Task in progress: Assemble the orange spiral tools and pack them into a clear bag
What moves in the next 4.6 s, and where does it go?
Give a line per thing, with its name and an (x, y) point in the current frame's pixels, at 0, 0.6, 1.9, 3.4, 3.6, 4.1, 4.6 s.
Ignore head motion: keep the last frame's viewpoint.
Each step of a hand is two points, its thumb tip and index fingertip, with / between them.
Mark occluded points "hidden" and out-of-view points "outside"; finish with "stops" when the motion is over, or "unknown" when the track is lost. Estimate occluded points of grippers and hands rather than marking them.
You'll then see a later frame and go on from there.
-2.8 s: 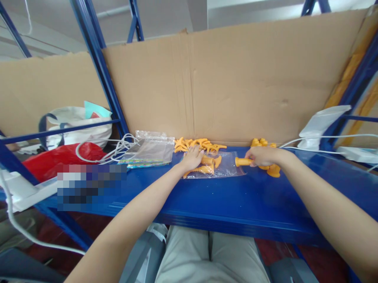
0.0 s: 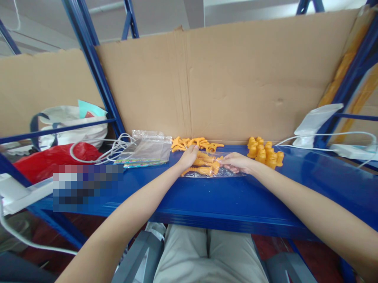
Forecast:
assembled orange corkscrew: (214, 147) (214, 147) (221, 150) (227, 155) (223, 158) (217, 160) (217, 159)
left hand: (196, 145)/(201, 149) (201, 154)/(202, 150) (206, 172)/(203, 154) (200, 147)/(201, 146) (198, 146)/(201, 146) (201, 148)/(204, 147) (203, 153)/(202, 147)
right hand: (215, 162)/(221, 165) (231, 160)/(234, 164) (226, 154)/(220, 150) (232, 161)/(233, 160) (224, 162)/(224, 162) (218, 159)/(216, 158) (224, 154)/(226, 156)

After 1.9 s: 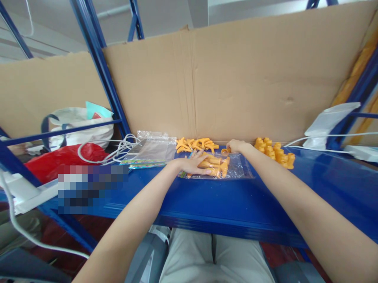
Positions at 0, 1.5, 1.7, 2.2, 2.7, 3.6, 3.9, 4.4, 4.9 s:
assembled orange corkscrew: (226, 151) (234, 156) (229, 160) (223, 161) (223, 161) (220, 162) (217, 164) hidden hidden
left hand: (212, 174)/(208, 155) (205, 148)/(206, 147) (203, 147)/(206, 147) (206, 149)/(209, 148) (209, 155)/(207, 148) (205, 145)/(210, 150) (204, 145)/(208, 150) (205, 153)/(206, 150) (205, 153)/(206, 149)
right hand: (231, 155)/(225, 151) (239, 163)/(240, 161) (231, 164)/(230, 164) (225, 160)/(222, 159) (231, 155)/(233, 157) (224, 158)/(229, 161) (223, 164)/(226, 167) (225, 161)/(228, 166) (234, 161)/(238, 163)

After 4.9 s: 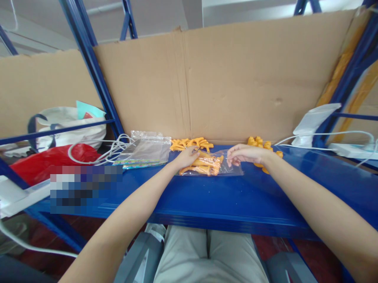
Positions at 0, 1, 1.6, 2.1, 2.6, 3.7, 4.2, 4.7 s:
clear zip bag of orange tools: (210, 164) (214, 164) (213, 169) (215, 171) stops
left hand: (199, 152)/(201, 148) (206, 153)/(208, 150) (199, 146)/(201, 152) (202, 150)/(204, 154) (209, 151)/(207, 155) (209, 152)/(206, 149) (202, 153)/(204, 152) (205, 155)/(204, 158)
right hand: (226, 159)/(230, 161) (234, 144)/(238, 146) (228, 153)/(237, 161) (230, 154)/(231, 154) (233, 150)/(232, 149) (232, 151)/(231, 148) (231, 154)/(231, 152) (223, 149)/(231, 156)

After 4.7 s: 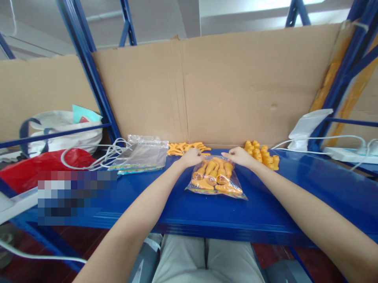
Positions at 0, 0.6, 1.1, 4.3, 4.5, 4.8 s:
clear zip bag of orange tools: (216, 176) (213, 180) (212, 181) (324, 162) stops
orange corkscrew sleeve: hidden hidden hidden (267, 169) (257, 168) (235, 165)
left hand: (203, 159)/(202, 162) (206, 161)/(208, 160) (209, 156)/(212, 155) (213, 165)/(215, 163) (204, 162)/(206, 161) (202, 165)/(202, 167)
right hand: (221, 153)/(229, 160) (213, 163)/(214, 162) (213, 162)/(210, 168) (267, 171)/(271, 169) (254, 169)/(261, 168) (232, 164)/(238, 166)

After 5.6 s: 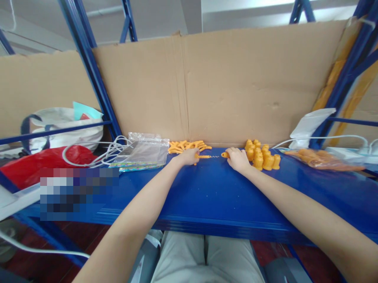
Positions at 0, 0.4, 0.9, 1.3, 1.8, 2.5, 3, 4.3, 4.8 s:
left hand: (196, 159)/(199, 157) (197, 160)/(199, 157) (198, 157)/(200, 153) (201, 157)/(202, 153) (202, 158)/(203, 154) (203, 158)/(205, 153) (207, 157)/(205, 152) (210, 156)/(206, 152) (210, 156)/(206, 152)
right hand: (230, 156)/(226, 152) (228, 156)/(224, 154) (225, 155)/(218, 149) (223, 156)/(216, 148) (222, 156)/(219, 145) (223, 150)/(223, 153) (223, 149)/(223, 158) (221, 148)/(222, 154) (223, 145)/(224, 156)

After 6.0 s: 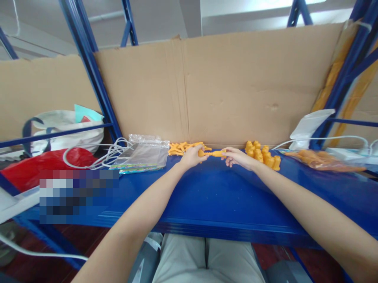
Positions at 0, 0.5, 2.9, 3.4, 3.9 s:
orange T-handle with metal spiral: (206, 154) (205, 154) (231, 148) stops
orange corkscrew sleeve: (219, 154) (219, 154) (236, 154) hidden hidden
orange T-handle with metal spiral: hidden hidden (206, 156) (203, 161) (197, 163)
orange corkscrew sleeve: hidden hidden (249, 156) (229, 161) (227, 156)
left hand: (208, 155)/(204, 152) (207, 155)/(205, 152) (211, 156)/(215, 155) (211, 163)/(211, 157) (202, 169)/(202, 155)
right hand: (219, 153)/(220, 153) (219, 154)/(221, 157) (249, 156)/(251, 154) (227, 163)/(229, 162) (226, 159)/(226, 157)

